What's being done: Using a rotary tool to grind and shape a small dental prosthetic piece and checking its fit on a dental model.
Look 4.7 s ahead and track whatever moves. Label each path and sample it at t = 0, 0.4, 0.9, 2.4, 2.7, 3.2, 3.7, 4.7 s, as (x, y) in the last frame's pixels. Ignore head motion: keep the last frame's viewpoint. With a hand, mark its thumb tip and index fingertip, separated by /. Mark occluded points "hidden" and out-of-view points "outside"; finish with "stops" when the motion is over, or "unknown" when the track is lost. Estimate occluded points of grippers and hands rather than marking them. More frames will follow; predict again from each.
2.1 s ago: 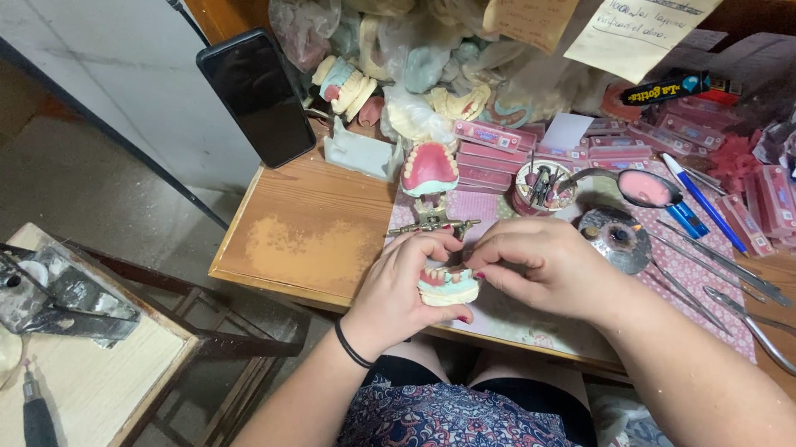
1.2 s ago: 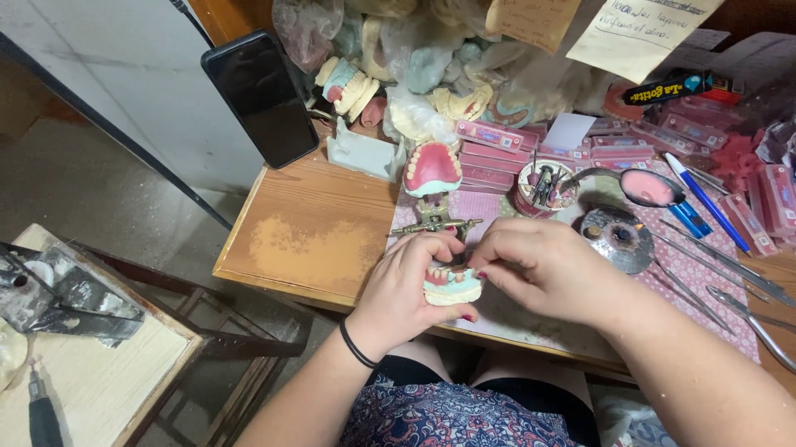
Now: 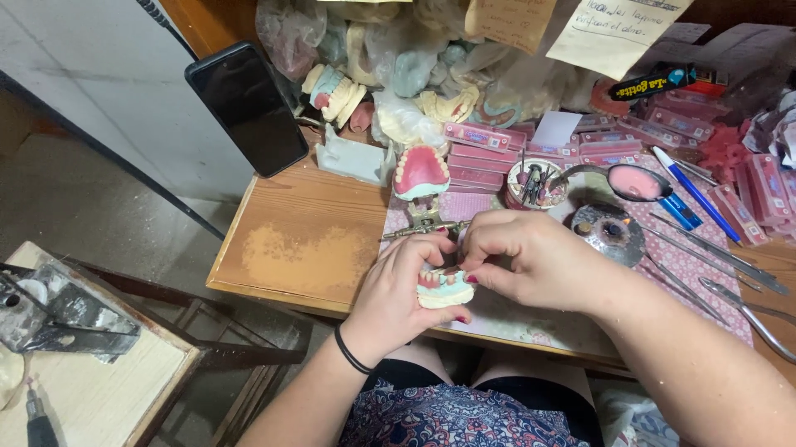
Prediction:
dental model on hinged articulator: (428, 226) (425, 226) (430, 227) (447, 262) (457, 272) (453, 271) (450, 264) (449, 264)
left hand: (468, 316)/(437, 269) (467, 314)/(435, 266) (463, 314)/(432, 265) (429, 255)/(450, 208) (443, 302)/(471, 228) (462, 312)/(473, 228) (463, 304)/(456, 226) (465, 304)/(455, 224)
right hand: (463, 274)/(471, 274) (461, 272)/(471, 270) (492, 266)/(473, 233) (442, 324)/(490, 221) (450, 330)/(493, 223) (456, 324)/(495, 228) (468, 309)/(475, 279) (472, 305)/(487, 276)

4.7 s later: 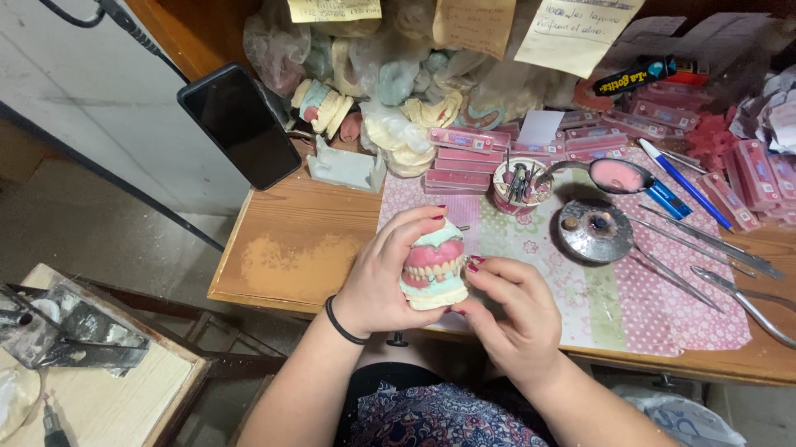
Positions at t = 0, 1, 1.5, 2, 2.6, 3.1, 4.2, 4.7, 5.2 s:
dental model on hinged articulator: (434, 263) (441, 262) (428, 249) (429, 246) (429, 242) (470, 232) stops
small prosthetic tooth piece: hidden hidden (457, 271) (452, 275) (495, 262) (322, 408) hidden hidden outside
rotary tool handpiece with pink bit: (53, 427) (53, 427) (53, 427) (53, 427) (53, 427) (53, 427) outside (128, 418) outside
left hand: (455, 302)/(440, 225) (461, 309)/(437, 222) (445, 325)/(416, 190) (440, 336)/(420, 185) (447, 327)/(411, 186) (310, 423)/(314, 406) outside outside outside
right hand: (463, 303)/(475, 273) (468, 301)/(473, 281) (458, 301)/(464, 288) (456, 273)/(449, 260) (497, 258)/(502, 256) (337, 397)/(344, 389) outside outside/(100, 446) outside

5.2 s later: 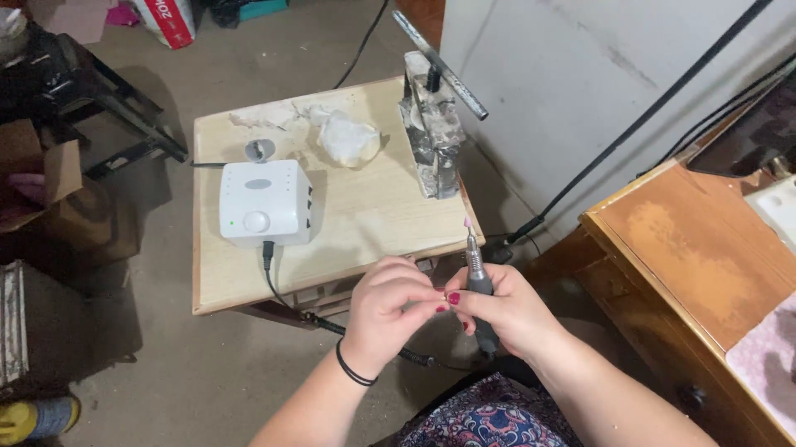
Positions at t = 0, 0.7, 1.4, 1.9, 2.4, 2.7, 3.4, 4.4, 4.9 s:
small prosthetic tooth piece: (445, 299) (473, 314) (479, 314) (472, 310) (478, 310) (478, 311) (482, 312) (480, 299) (479, 304)
rotary tool handpiece with pink bit: (479, 286) (506, 289) (510, 289) (494, 302) (495, 304) (496, 306) (500, 305) (521, 292) (518, 300)
left hand: (446, 299)/(444, 298) (475, 312)/(465, 313) (481, 310)/(470, 313) (478, 304)/(468, 304) (483, 304)/(473, 306) (485, 307)/(475, 309) (485, 306)/(474, 309) (475, 292)/(472, 299) (482, 301)/(477, 303)
right hand: (448, 296)/(446, 296) (470, 311)/(476, 316) (487, 302)/(491, 313) (467, 324)/(482, 312) (473, 323)/(482, 307) (473, 323)/(483, 307) (476, 325)/(496, 307) (484, 291)/(483, 299) (486, 305)/(481, 308)

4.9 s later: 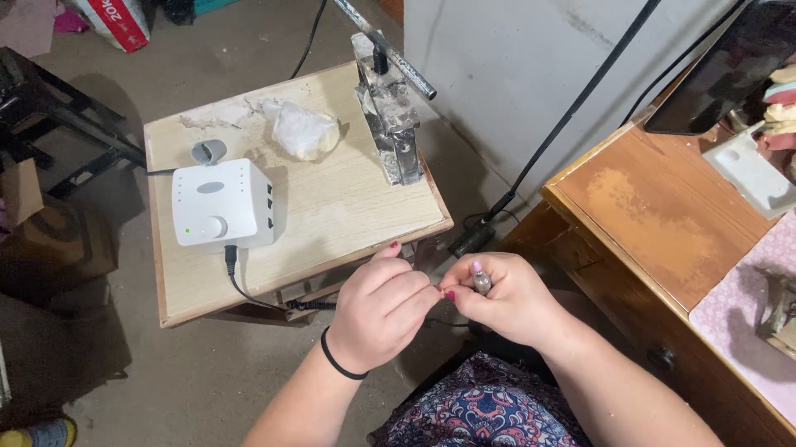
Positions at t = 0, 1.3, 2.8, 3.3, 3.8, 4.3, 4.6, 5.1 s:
small prosthetic tooth piece: (442, 293) (442, 297) (449, 301) (450, 307) (440, 306) (443, 303) stops
rotary tool handpiece with pink bit: (483, 284) (483, 284) (488, 287) (492, 290) (474, 299) stops
left hand: (441, 290)/(437, 293) (440, 293)/(439, 294) (449, 300)/(444, 300) stops
right hand: (451, 292)/(446, 296) (446, 296)/(447, 293) (453, 298)/(454, 300) (452, 301)/(456, 307) (436, 312)/(465, 306) (440, 305)/(469, 305) (439, 303)/(468, 305) (441, 299)/(467, 300)

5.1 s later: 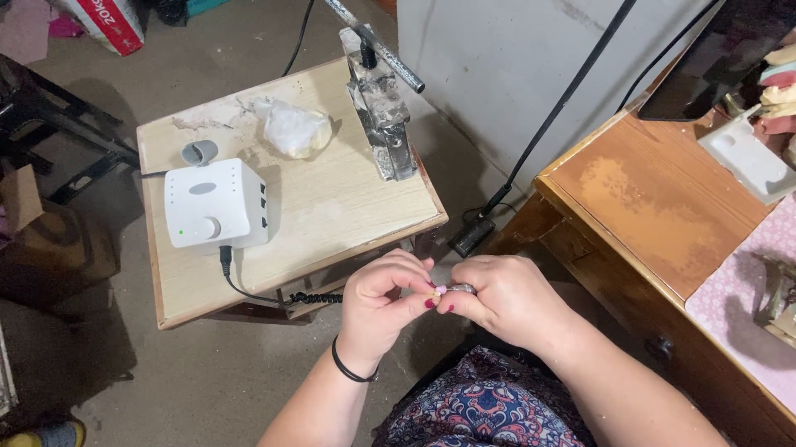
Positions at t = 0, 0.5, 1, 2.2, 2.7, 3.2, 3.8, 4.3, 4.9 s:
small prosthetic tooth piece: (435, 297) (435, 294) (436, 295) (442, 284) (450, 297) (450, 294) (450, 290) (454, 292) (455, 311)
rotary tool handpiece with pink bit: (464, 289) (465, 286) (465, 286) (486, 271) (485, 276) (487, 277) (489, 281) (494, 278) (484, 302)
left hand: (445, 296)/(436, 292) (443, 292)/(433, 289) (444, 293)/(433, 292) (438, 282)/(435, 284) (446, 293)/(445, 296) (449, 294)/(443, 292) (443, 291)/(447, 288) (452, 293)/(453, 285) (454, 305)/(455, 302)
right hand: (433, 296)/(460, 296) (434, 293)/(465, 292) (434, 297)/(467, 291) (442, 284)/(444, 284) (451, 295)/(455, 298) (456, 293)/(456, 294) (450, 287)/(453, 289) (456, 288)/(456, 291) (466, 329)/(470, 312)

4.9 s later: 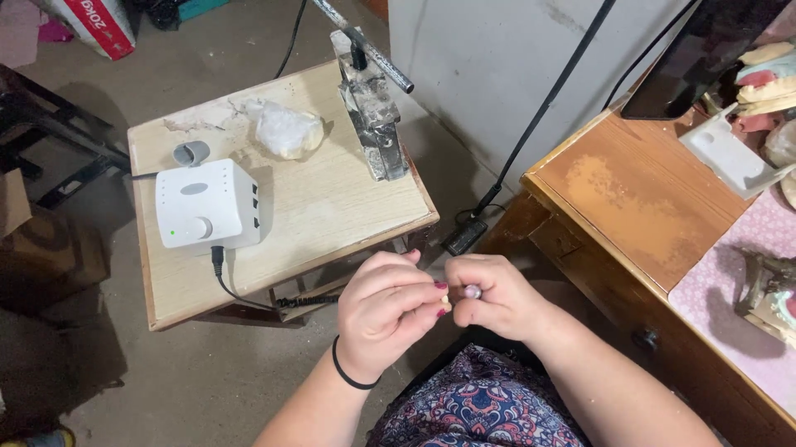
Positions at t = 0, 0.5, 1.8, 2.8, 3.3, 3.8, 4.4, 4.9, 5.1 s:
small prosthetic tooth piece: (445, 300) (460, 302) (463, 298) (469, 300) (469, 302) (451, 282) (461, 277) (458, 291) (465, 303)
rotary tool handpiece with pink bit: (475, 293) (471, 294) (476, 287) (480, 289) (479, 293) (503, 270) (500, 266) (504, 280) (479, 295)
left hand: (445, 295)/(446, 292) (461, 307)/(460, 293) (464, 289)/(462, 289) (472, 296)/(470, 292) (475, 297)/(471, 292) (450, 278)/(455, 275) (458, 273)/(462, 262) (459, 282)/(462, 275) (471, 296)/(472, 288)
right hand: (457, 319)/(462, 305) (468, 320)/(459, 303) (463, 313)/(472, 300) (468, 308)/(471, 299) (470, 313)/(453, 302) (458, 274)/(460, 289) (460, 270)/(460, 271) (472, 282)/(472, 294) (469, 326)/(466, 307)

